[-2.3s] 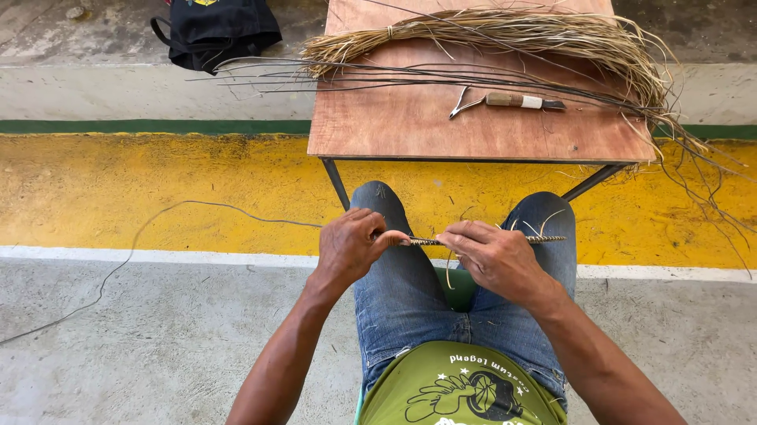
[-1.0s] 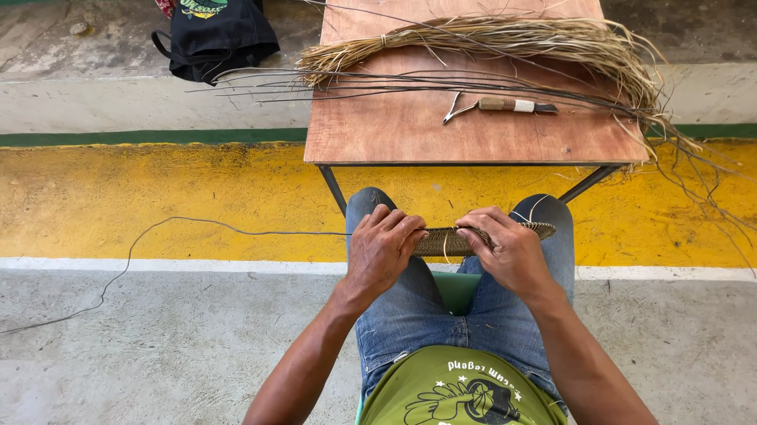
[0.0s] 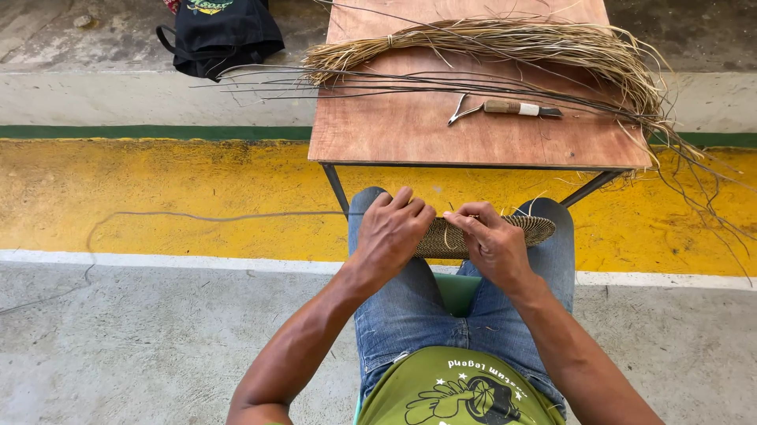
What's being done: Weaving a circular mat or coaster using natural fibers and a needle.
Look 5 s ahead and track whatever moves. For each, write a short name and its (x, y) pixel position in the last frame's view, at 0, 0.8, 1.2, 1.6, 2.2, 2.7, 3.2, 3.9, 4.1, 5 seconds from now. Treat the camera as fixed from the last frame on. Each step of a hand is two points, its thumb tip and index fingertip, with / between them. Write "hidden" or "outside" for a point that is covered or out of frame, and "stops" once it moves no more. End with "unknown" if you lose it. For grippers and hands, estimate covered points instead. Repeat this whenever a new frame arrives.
left hand: (414, 224)/(422, 217) (432, 217)/(426, 212) (432, 216)/(432, 208) (429, 222)/(435, 210) (426, 227)/(439, 203) (428, 229)/(444, 197) (425, 231)/(446, 190) (428, 234)/(451, 202) (425, 228)/(449, 202) (429, 219)/(429, 209)
right hand: (462, 227)/(446, 215) (452, 211)/(452, 205) (455, 194)/(465, 173) (449, 199)/(444, 188) (455, 205)/(454, 197) (456, 207)/(453, 199) (453, 209)/(451, 203) (452, 213)/(445, 219) (457, 218)/(449, 205) (444, 223)/(449, 215)

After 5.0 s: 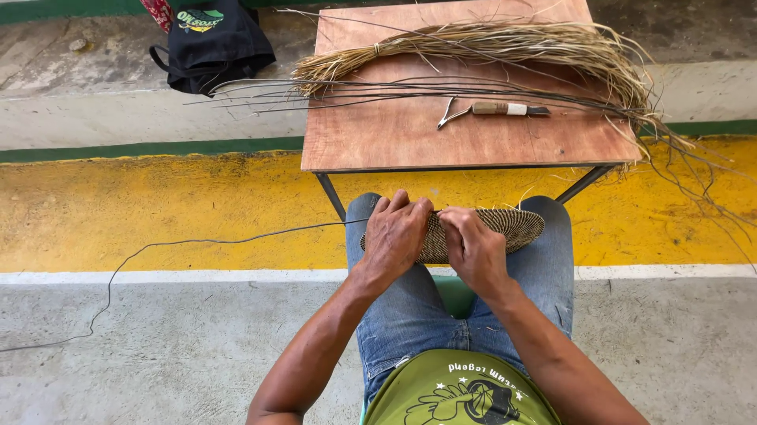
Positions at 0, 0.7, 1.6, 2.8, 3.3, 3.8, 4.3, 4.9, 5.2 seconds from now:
left hand: (425, 220)/(426, 210) (439, 219)/(429, 220) (423, 231)/(430, 213) (429, 235)/(429, 223) (431, 237)/(428, 228) (428, 238)/(426, 228) (429, 239)/(427, 225) (427, 235)/(427, 217) (429, 234)/(428, 224)
right hand: (440, 224)/(445, 216) (444, 201)/(448, 185) (444, 221)/(440, 207) (438, 216)/(436, 217) (442, 217)/(441, 225) (444, 213)/(443, 222) (439, 218)/(442, 224) (434, 217)/(436, 224) (439, 214)/(440, 222)

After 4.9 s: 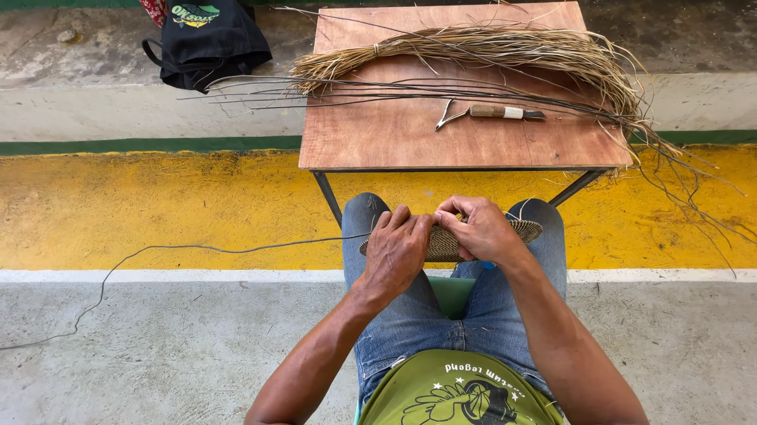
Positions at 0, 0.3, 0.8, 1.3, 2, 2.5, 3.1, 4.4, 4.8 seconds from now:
left hand: (429, 233)/(430, 215) (431, 233)/(430, 222) (428, 211)/(428, 204) (429, 210)/(427, 205) (429, 213)/(427, 208) (431, 222)/(429, 216) (427, 217)/(427, 212) (424, 221)/(413, 216) (429, 227)/(431, 214)
right hand: (436, 216)/(438, 223) (442, 213)/(442, 221) (441, 218)/(444, 206) (435, 215)/(441, 206) (438, 225)/(441, 216) (447, 201)/(454, 197) (438, 219)/(441, 209) (437, 220)/(437, 211) (433, 212)/(435, 204)

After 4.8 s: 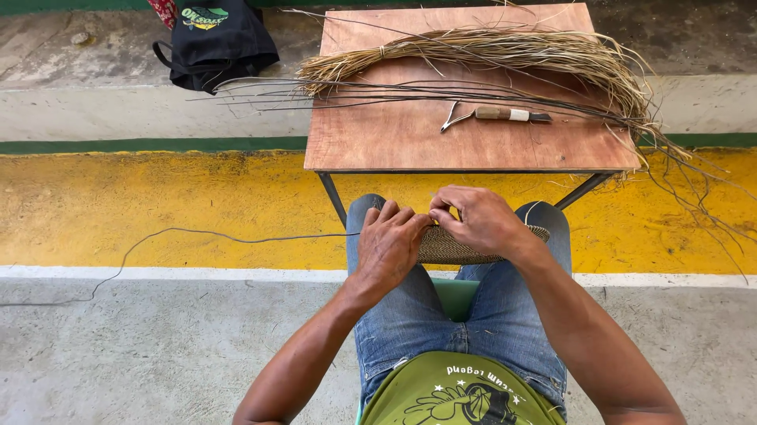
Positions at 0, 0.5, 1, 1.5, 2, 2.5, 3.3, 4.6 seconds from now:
oval woven mat: (450, 244) (448, 239) (464, 240) (465, 241) (470, 242) (475, 283) (459, 278) (460, 290)
wooden-handled knife with white tape: (512, 114) (512, 114) (512, 114) (512, 114) (512, 114) (512, 114) (508, 127) (452, 76)
blue-handled awl: hidden (482, 280) (465, 308) (460, 296) (460, 298) (426, 275) (404, 225) (405, 231)
left hand: (428, 230)/(430, 218) (429, 217)/(425, 214) (446, 233)/(437, 223) (449, 240)/(442, 230) (454, 251)/(444, 242) (426, 241)/(422, 236) (411, 233)/(411, 227) (351, 68)/(341, 60)
right hand: (432, 216)/(435, 208) (460, 222)/(462, 221) (456, 282)/(452, 276) (442, 272)/(445, 264) (445, 268)/(451, 263) (521, 146)/(516, 144) (499, 134)/(505, 121) (451, 87)/(453, 84)

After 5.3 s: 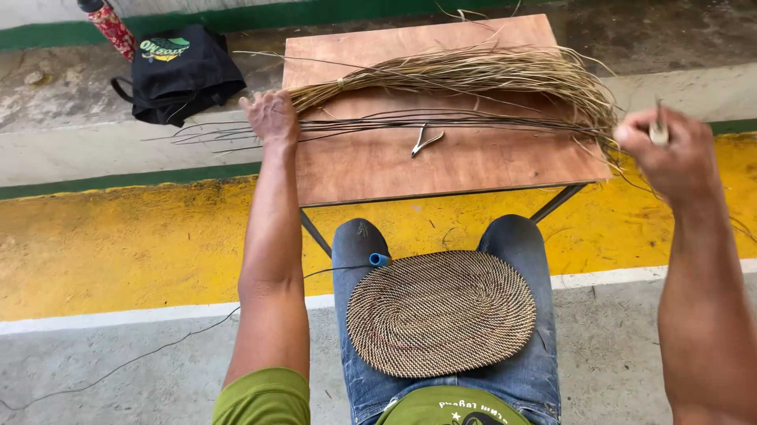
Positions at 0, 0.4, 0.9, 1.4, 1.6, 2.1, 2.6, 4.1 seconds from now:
wooden-handled knife with white tape: (659, 128) (588, 263) (519, 314) outside outside (561, 331) (583, 309) (524, 303)
single pale fiber strand: (609, 132) (557, 177) (478, 275) (481, 327) (481, 336) (527, 252) (508, 284) (452, 380)
left hand: (280, 99)/(285, 112) (310, 95)/(304, 96) (469, 259)/(475, 253) (454, 245)/(460, 244) (452, 245)/(457, 244) (423, 223)/(420, 214) (501, 301)/(502, 287) (488, 312)/(493, 335)
right hand: (623, 133)/(625, 135) (552, 257)/(549, 255) (491, 316)/(490, 316) outside outside (524, 327)/(520, 330) (559, 305)/(538, 306) (518, 300)/(512, 280)

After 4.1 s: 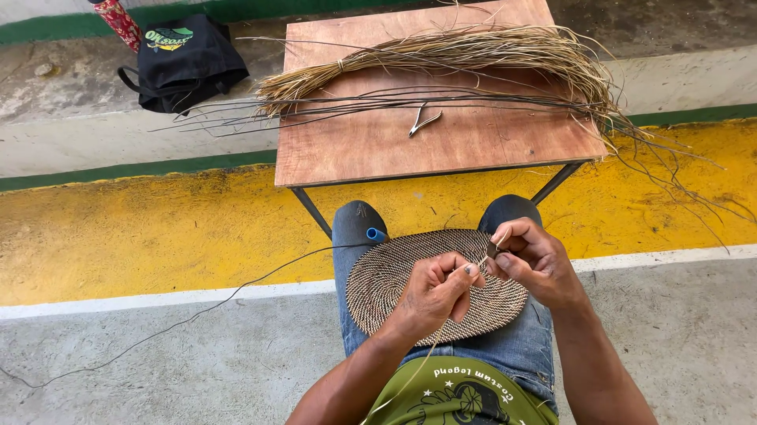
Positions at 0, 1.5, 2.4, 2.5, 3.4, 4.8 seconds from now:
oval woven mat: (436, 287) (436, 287) (436, 287) (436, 287) (436, 287) (439, 245)
wooden-handled knife with white tape: (506, 256) (484, 256) (489, 242) (484, 208) (460, 133) (460, 133)
blue-handled awl: (376, 235) (376, 235) (376, 235) (376, 235) (376, 235) (404, 281)
single pale fiber strand: (440, 331) (455, 270) (424, 247) (425, 244) (420, 338) (558, 322)
left hand: (473, 266)/(478, 287) (454, 267)/(454, 276) (424, 251)/(420, 262) (420, 251)/(421, 264) (422, 266)/(425, 279) (401, 234)/(397, 228)
right hand: (503, 258)/(497, 240) (479, 257)/(473, 244) (488, 243)/(476, 230) (485, 207)/(478, 200) (434, 264)/(431, 260) (441, 278)/(434, 277)

